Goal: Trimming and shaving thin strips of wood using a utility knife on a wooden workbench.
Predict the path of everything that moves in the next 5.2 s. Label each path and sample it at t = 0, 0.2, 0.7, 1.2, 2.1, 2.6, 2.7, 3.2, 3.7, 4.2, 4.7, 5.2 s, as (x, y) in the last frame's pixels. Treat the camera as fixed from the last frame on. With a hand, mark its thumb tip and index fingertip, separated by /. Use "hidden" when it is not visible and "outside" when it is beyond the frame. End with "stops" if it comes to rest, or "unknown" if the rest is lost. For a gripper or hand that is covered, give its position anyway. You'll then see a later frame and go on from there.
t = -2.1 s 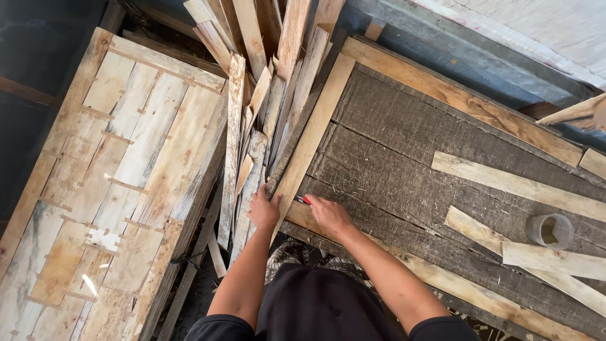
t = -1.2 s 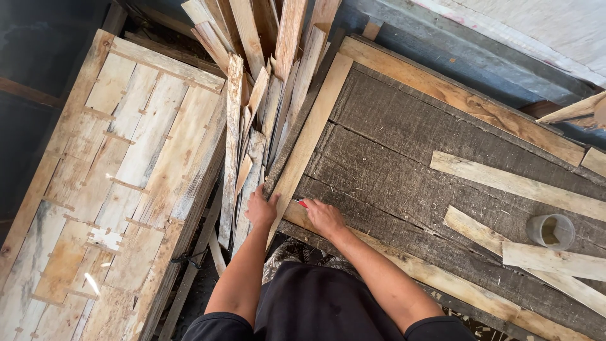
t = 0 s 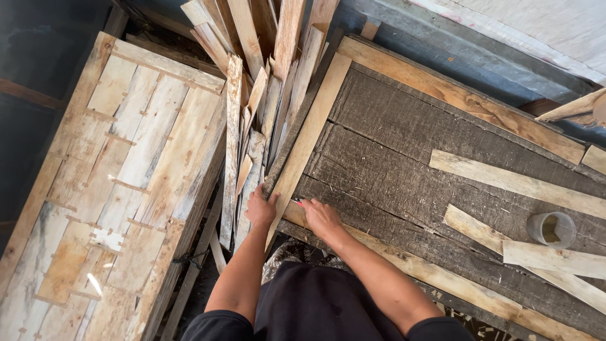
red utility knife: (301, 203) (312, 199) (308, 189) (328, 181) (413, 207) (403, 177) (400, 172) (405, 182) (396, 174) (391, 174) (392, 173) hidden
long tan wood strip: (310, 135) (308, 137) (312, 139) (309, 132) (350, 154) (346, 158) (343, 155) (338, 153) (334, 150) stops
left hand: (279, 194)/(261, 184) (279, 195)/(261, 186) (284, 198)/(264, 185) (307, 182)/(307, 179) (380, 196)/(379, 196) (369, 183)/(364, 185) (370, 182)/(366, 181) (372, 184)/(377, 165) (366, 185)/(377, 163) stops
right hand: (314, 209)/(308, 206) (312, 204)/(312, 204) (297, 192)/(299, 191) (317, 188)/(317, 187) (389, 221)/(415, 204) (393, 189)/(405, 165) (392, 184)/(402, 161) (401, 186)/(411, 182) (390, 183)/(405, 165) (384, 186)/(401, 167) stops

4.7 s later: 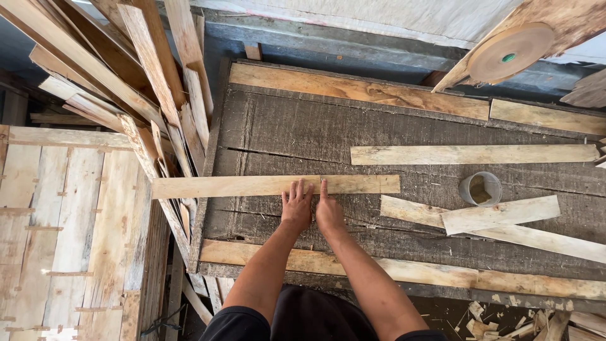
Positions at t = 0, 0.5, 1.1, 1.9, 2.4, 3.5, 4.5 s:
right hand: (321, 203)/(329, 178) (321, 201)/(328, 179) (320, 204)/(328, 180) (321, 223)/(329, 197) (325, 203)/(335, 183) (320, 203)/(332, 183) (320, 202)/(331, 181)

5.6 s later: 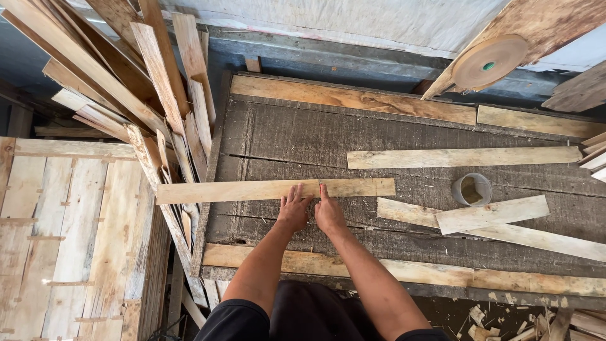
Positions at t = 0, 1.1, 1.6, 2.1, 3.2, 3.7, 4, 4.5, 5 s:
red utility knife: hidden (326, 217) (322, 195) hidden (326, 199) (324, 194) (325, 200) (326, 211) (327, 221)
long tan wood strip: (262, 190) (261, 191) (259, 191) (259, 191) (259, 192) (258, 191) (256, 191) (238, 193) (241, 192)
right hand: (318, 204)/(328, 183) (324, 226)/(332, 204) (321, 205)/(329, 185) (320, 203)/(329, 183) (322, 212)/(332, 190) (321, 203)/(331, 183) (319, 205)/(330, 185) (319, 233)/(330, 210) (329, 236)/(336, 219)

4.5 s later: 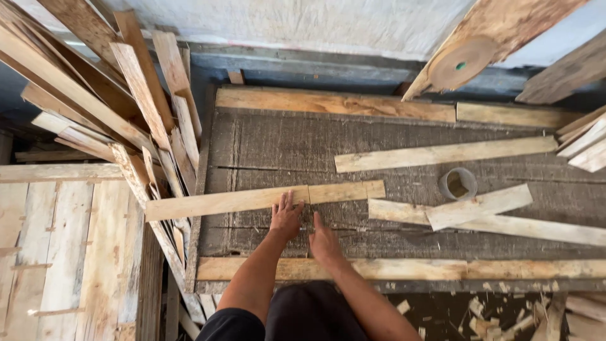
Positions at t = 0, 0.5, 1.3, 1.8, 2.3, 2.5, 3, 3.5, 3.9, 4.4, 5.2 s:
red utility knife: (316, 213) (318, 223) (318, 237) stops
long tan wood strip: (228, 202) (230, 201) (218, 202) (215, 200) (216, 190) (212, 190) (210, 190) (208, 189) (207, 186) stops
left hand: (295, 219)/(302, 201) (297, 218)/(300, 201) (245, 210)/(238, 194) (235, 206)/(216, 187) (212, 198)/(207, 189) (206, 206)/(203, 197) (208, 222)/(201, 207) (207, 220)/(201, 206) (208, 222)/(201, 206) stops
right hand: (311, 235)/(320, 212) (321, 237)/(327, 221) (277, 230)/(275, 225) (252, 233)/(252, 226) (224, 228)/(232, 209) (223, 226)/(230, 207) (222, 225)/(230, 202) (222, 223)/(228, 199) (221, 219)/(227, 196) stops

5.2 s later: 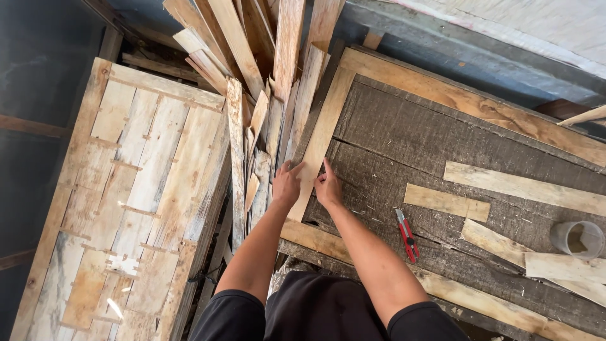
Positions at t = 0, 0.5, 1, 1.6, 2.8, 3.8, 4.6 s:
red utility knife: (407, 235) (407, 235) (407, 235) (407, 235) (429, 241) (451, 253) (470, 258)
long tan wood strip: (319, 142) (318, 143) (322, 142) (332, 143) stops
short tan wood offcut: (447, 202) (447, 202) (447, 202) (447, 202) (447, 202) (460, 212) (506, 243)
left hand: (298, 181)/(303, 161) (300, 182)/(302, 161) (303, 181)/(302, 161) (340, 207)/(342, 191) (386, 239)/(382, 217) (419, 216)/(429, 196) (446, 240)/(453, 217)
right hand: (315, 179)/(327, 157) (313, 179)/(324, 157) (317, 176)/(327, 153) (358, 211)/(358, 199) (435, 260)/(443, 250) (455, 268)/(468, 258) (476, 274)/(485, 269)

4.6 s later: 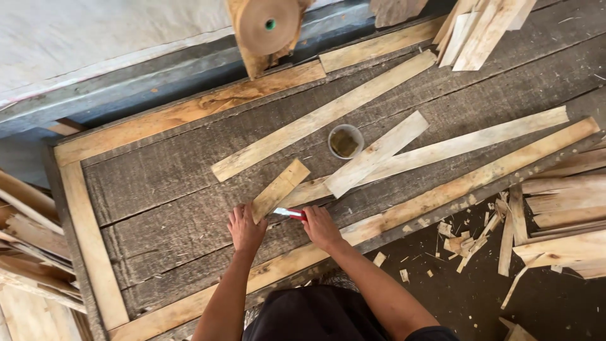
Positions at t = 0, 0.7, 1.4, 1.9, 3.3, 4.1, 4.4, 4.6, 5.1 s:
red utility knife: (294, 214) (357, 184) (364, 173) (353, 188) (368, 200) (393, 190) (396, 190) (397, 186) (402, 183)
short tan wood offcut: (279, 190) (297, 180) stops
long pale wood strip: (421, 158) (421, 158) (407, 160) (405, 160) (403, 177) (388, 183) (389, 181) (395, 179) (398, 178)
left hand: (264, 221)/(250, 201) (306, 204)/(301, 184) (309, 194)/(302, 192) (321, 214)/(309, 189) (342, 223)/(332, 200) (368, 208)/(359, 185) (368, 209)/(360, 187) (377, 210)/(368, 188) (390, 204)/(381, 182)
right hand: (304, 222)/(306, 212) (372, 186)/(367, 170) (370, 171)/(372, 158) (363, 192)/(361, 176) (374, 207)/(379, 193) (409, 194)/(409, 176) (413, 194)/(413, 172) (415, 191)/(415, 167) (417, 189)/(418, 164)

